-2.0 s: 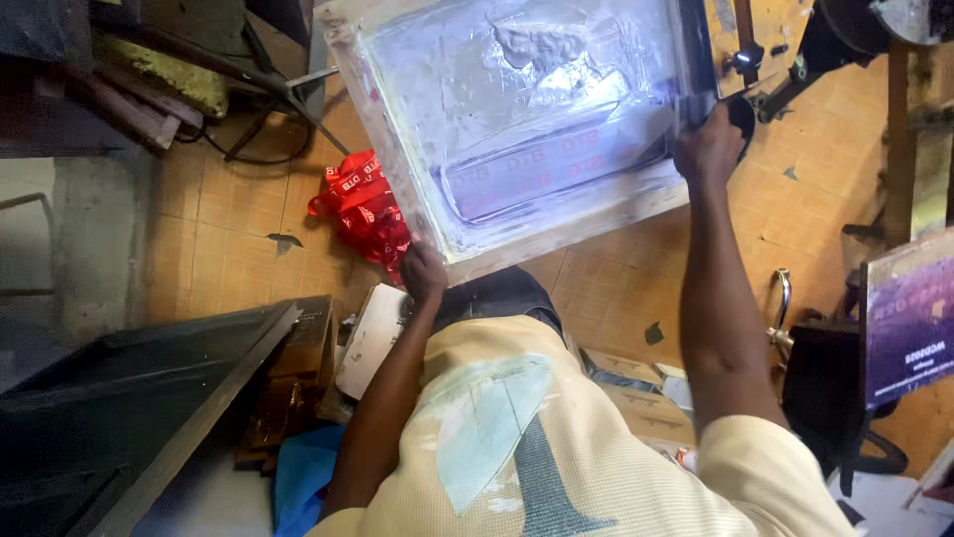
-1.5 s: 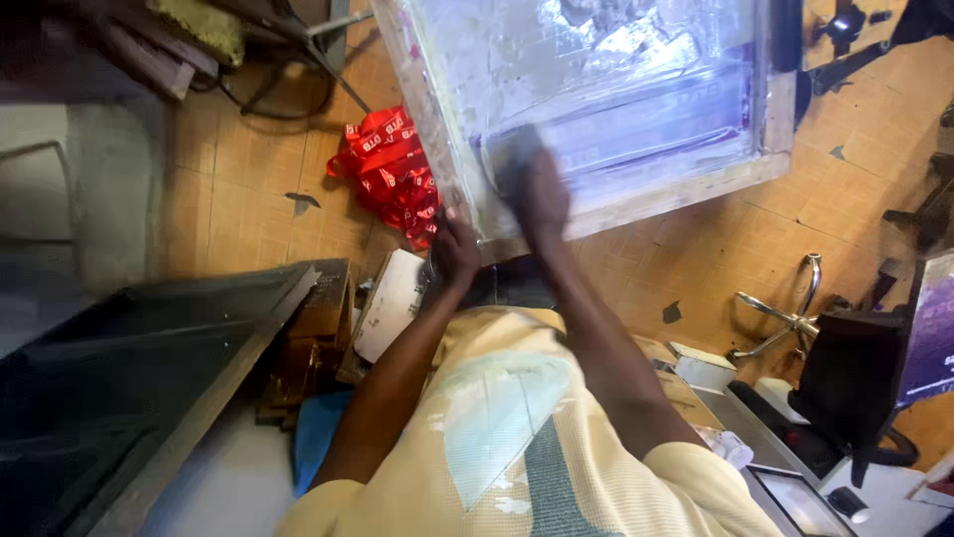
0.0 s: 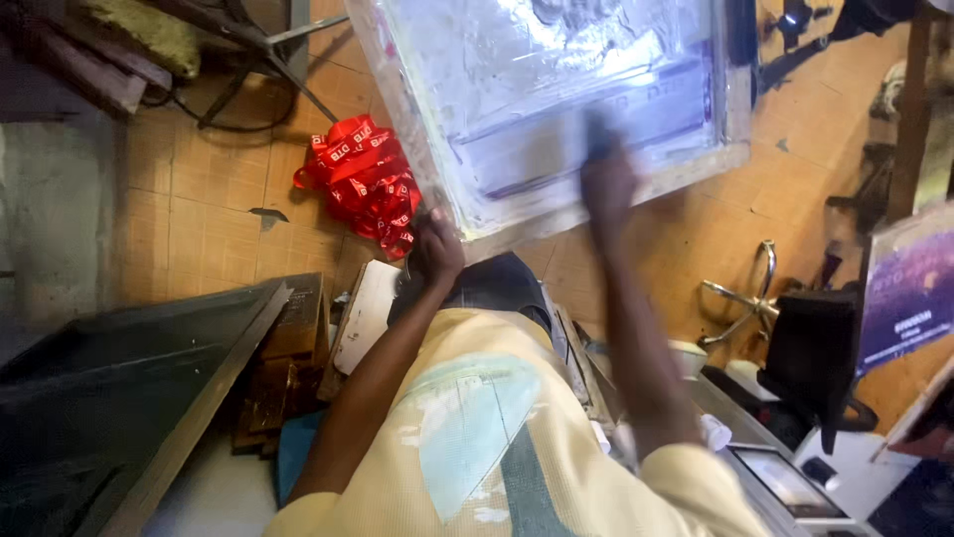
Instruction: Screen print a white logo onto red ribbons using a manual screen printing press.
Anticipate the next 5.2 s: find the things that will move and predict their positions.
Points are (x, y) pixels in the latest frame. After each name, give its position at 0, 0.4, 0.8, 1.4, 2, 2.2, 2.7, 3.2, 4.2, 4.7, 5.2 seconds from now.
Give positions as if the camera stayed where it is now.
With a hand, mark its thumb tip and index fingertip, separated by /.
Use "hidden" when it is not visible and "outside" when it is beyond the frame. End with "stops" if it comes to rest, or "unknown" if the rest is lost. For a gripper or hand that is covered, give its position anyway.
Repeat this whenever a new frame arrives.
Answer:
wooden-framed printing screen: (555, 67) (543, 68) (548, 79) (554, 70) (555, 67) (558, 75) (681, 80) (916, 2) outside stops
small dark squeegee: (596, 134) (707, 87) (488, 147) (593, 110) outside outside hidden hidden hidden hidden hidden
red ribbon with white logos: hidden hidden hidden hidden hidden hidden hidden (504, 204) (592, 142) (609, 139) (599, 151)
left hand: (433, 216)/(444, 224) (434, 218)/(433, 203) (439, 213)/(443, 209) (433, 226)/(448, 210) (429, 232)/(434, 242) (431, 249)/(431, 236) (466, 259)/(476, 278) (508, 244)/(512, 269) (462, 197)/(474, 209) (460, 203)/(456, 198) (469, 203)/(470, 204)
right hand: (591, 151)/(596, 135) (705, 96)/(720, 92) (505, 178)/(516, 156) (584, 138)/(601, 120) outside (711, 32)/(705, 24) (564, 309)/(570, 293) (656, 284)/(658, 284) (700, 143)/(703, 146) (774, 79)/(760, 101) (730, 117)/(730, 117)

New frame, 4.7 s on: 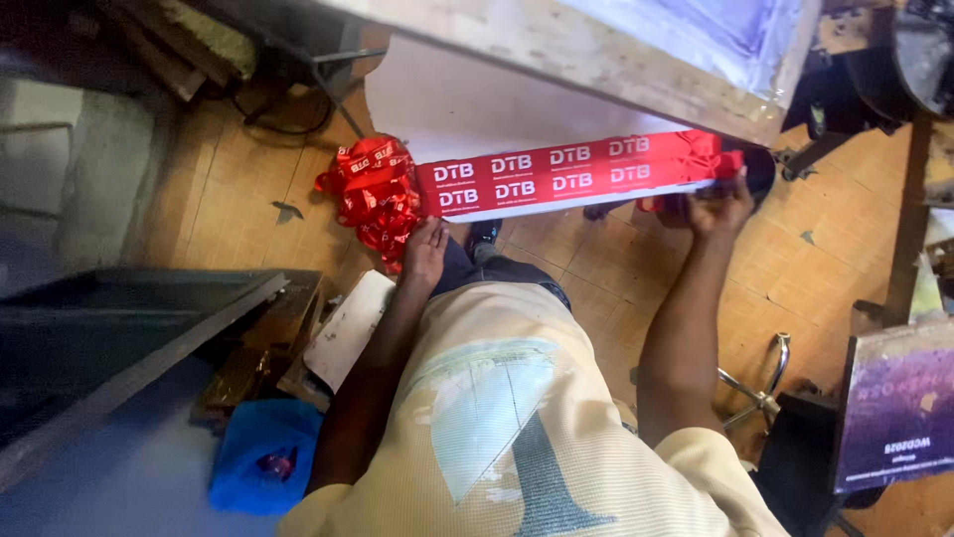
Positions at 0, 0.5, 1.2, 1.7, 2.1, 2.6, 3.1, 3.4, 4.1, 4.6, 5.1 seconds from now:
red ribbon with white logos: (574, 185) (548, 192) (562, 194) (507, 198) (486, 193) (472, 191) (472, 194) (471, 194) (476, 195) (474, 197) (487, 197)
left hand: (431, 218)/(431, 213) (434, 218)/(437, 220) (325, 228)/(332, 216) (276, 240)/(279, 237) (248, 227)/(256, 229) (226, 227)/(223, 225) (226, 236)/(226, 235) (219, 235)/(225, 237) (225, 241)/(230, 242) (238, 242)/(238, 239) (251, 237)/(247, 238)
right hand: (744, 159)/(728, 177) (671, 180)/(676, 182) (809, 171)/(804, 179) (716, 161)/(726, 175) (715, 157)/(721, 174) (713, 158)/(719, 165) (714, 157)/(721, 173) (712, 157)/(718, 158) (709, 156)/(715, 167) (718, 159)/(723, 159) (714, 154)/(724, 168)

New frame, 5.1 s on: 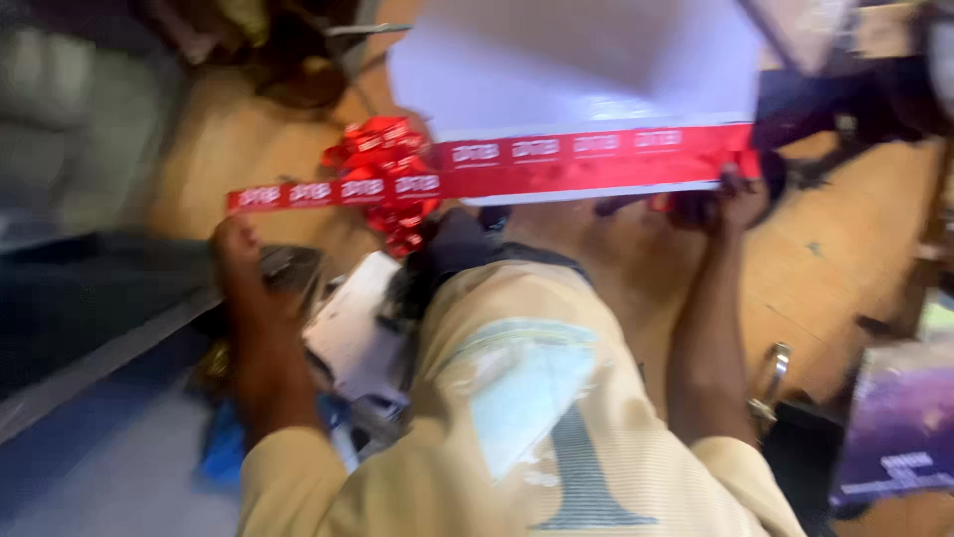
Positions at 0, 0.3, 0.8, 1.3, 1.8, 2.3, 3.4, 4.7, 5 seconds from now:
red ribbon with white logos: (492, 182) (513, 180) (563, 178) (549, 172) stops
red ribbon with white logos: (589, 146) (589, 146) (589, 146) (574, 145) (571, 149) (578, 147) (563, 172) (479, 163) (476, 158)
left hand: (243, 208)/(239, 209) (276, 195)/(255, 201) (486, 222)/(484, 193) (404, 145)/(413, 153) (420, 167)/(416, 160) (427, 174)/(427, 178) (327, 192)/(325, 187) (202, 189)/(211, 191) (194, 185)/(205, 189)
right hand: (723, 156)/(732, 171) (698, 162)/(728, 176) (611, 199)/(611, 184) (736, 125)/(722, 143) (733, 131)/(715, 131) (753, 140)/(757, 150) (804, 164)/(804, 164) (723, 148)/(733, 144) (723, 147)/(736, 144)

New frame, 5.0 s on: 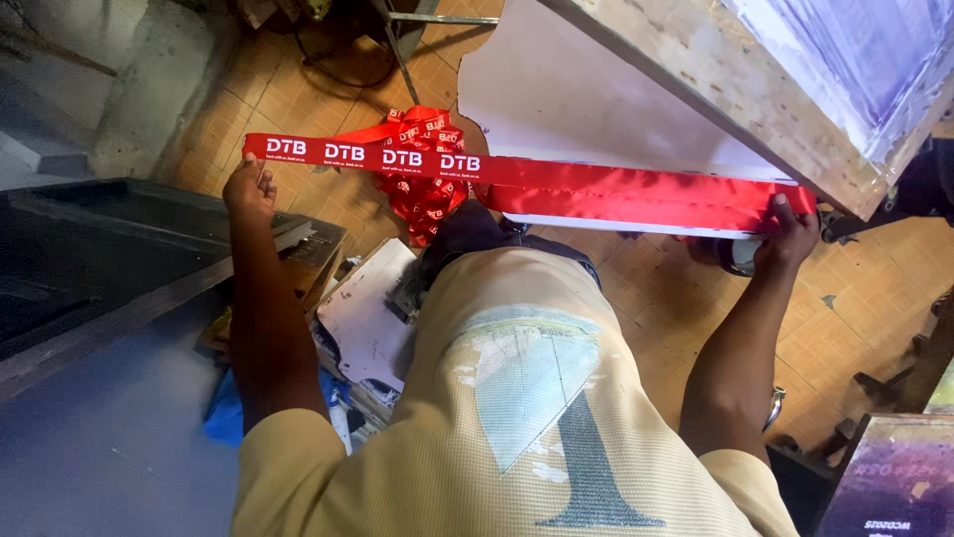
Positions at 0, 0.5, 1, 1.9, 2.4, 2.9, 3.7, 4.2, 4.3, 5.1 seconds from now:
wooden-framed printing screen: (790, 67) (790, 67) (790, 67) (790, 67) (790, 67) (790, 67) outside outside outside (608, 109)
small dark squeegee: hidden hidden hidden hidden hidden outside outside outside outside (773, 96)
red ribbon with white logos: (529, 170) (526, 173) (519, 175) (551, 182) hidden hidden hidden hidden hidden hidden
left hand: (250, 155)/(259, 159) (254, 156)/(259, 158) (257, 158)/(263, 160) (358, 145)/(346, 145) (526, 225)/(513, 213) (529, 228)/(517, 224) (516, 173)/(525, 187) (460, 123)/(493, 87) (489, 133)/(499, 106) (436, 183)/(429, 187)
right hand: (775, 196)/(788, 195) (775, 195)/(783, 200) (768, 200)/(781, 209) (705, 220)/(717, 223) (642, 237)/(642, 229) (560, 210)/(563, 202) (732, 204)/(707, 216) (785, 261)/(769, 232) (771, 271)/(743, 285) (792, 85)/(824, 89)

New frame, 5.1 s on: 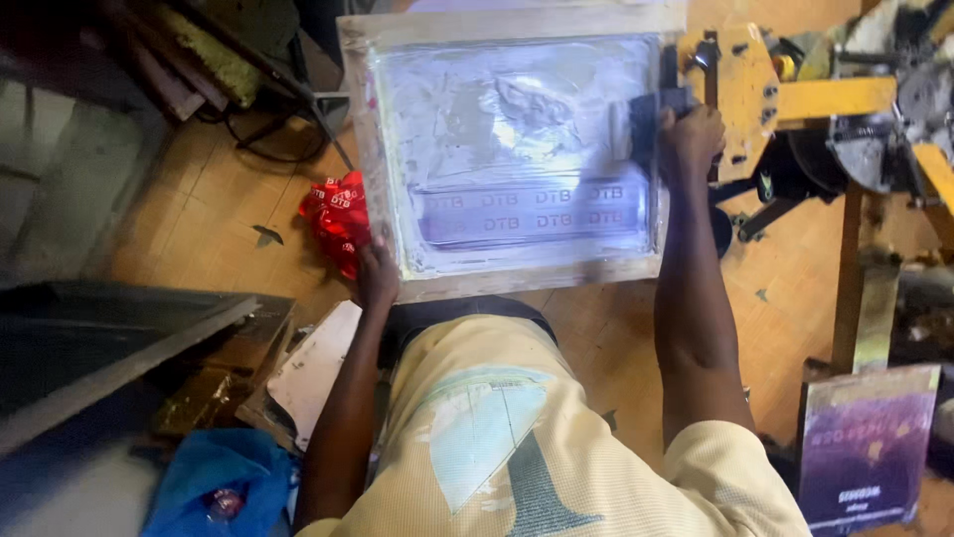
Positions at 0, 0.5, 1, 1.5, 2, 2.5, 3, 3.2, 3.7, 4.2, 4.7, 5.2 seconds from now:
wooden-framed printing screen: (514, 152) (513, 151) (512, 143) (509, 135) (502, 134) (509, 152) (497, 150) (491, 154) (474, 150) (483, 154) (484, 144) (498, 133)
small dark squeegee: (650, 125) (611, 117) (632, 83) (596, 62) (598, 122) (497, 149) (432, 153) (402, 142) (446, 162) (493, 169) (608, 161) (584, 197)
left hand: (378, 238)/(373, 243) (385, 240)/(384, 242) (389, 239)/(389, 248) (389, 238)/(384, 236) (388, 231)/(387, 238) (390, 230)/(383, 235) (389, 228)/(388, 241) (387, 228)/(387, 243) (384, 227)/(385, 240) (383, 225)/(385, 236) (379, 225)/(386, 238) (380, 222)/(385, 228)
right hand: (668, 115)/(693, 115) (623, 138)/(630, 126) (636, 97)/(643, 83) (617, 79)/(613, 70) (621, 126)/(620, 124) (547, 151)/(522, 150) (482, 138)/(451, 147) (458, 125)/(421, 130) (494, 144)/(468, 160) (536, 174)/(517, 170) (631, 179)/(635, 157) (607, 215)/(608, 203)

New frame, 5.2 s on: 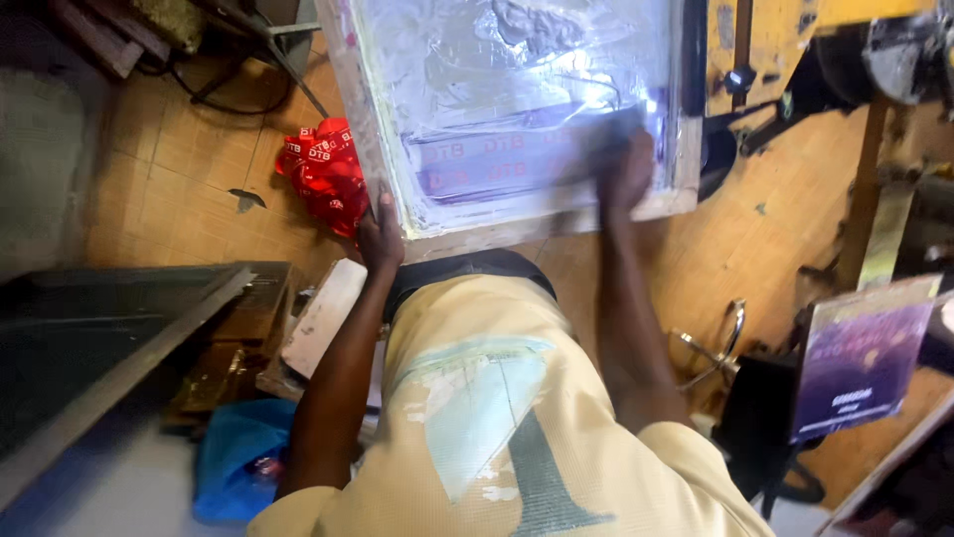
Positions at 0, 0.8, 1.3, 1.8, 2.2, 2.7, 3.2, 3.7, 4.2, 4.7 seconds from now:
wooden-framed printing screen: (514, 82) (510, 103) (513, 94) (506, 106) (522, 115) (503, 86) (518, 121) (517, 118) (511, 90) (518, 80)
small dark squeegee: (611, 146) (518, 153) (594, 155) (587, 171) (415, 182) (666, 126) (461, 163) (440, 172) (701, 53) (692, 31)
left hand: (382, 193)/(386, 196) (383, 202)/(382, 189) (389, 200)/(393, 216) (381, 197)/(386, 200) (380, 192)/(382, 195) (386, 202)/(378, 190) (380, 200)/(375, 188) (385, 204)/(390, 217) (388, 202)/(392, 209) (381, 227)/(402, 240)
right hand: (626, 157)/(627, 142) (528, 168)/(525, 159) (586, 179)/(590, 159) (589, 188)/(599, 172) (429, 200)/(437, 174) (661, 137)/(672, 132) (472, 183)/(491, 166) (453, 192)/(468, 169) (691, 60)/(713, 43) (663, 60)/(677, 31)

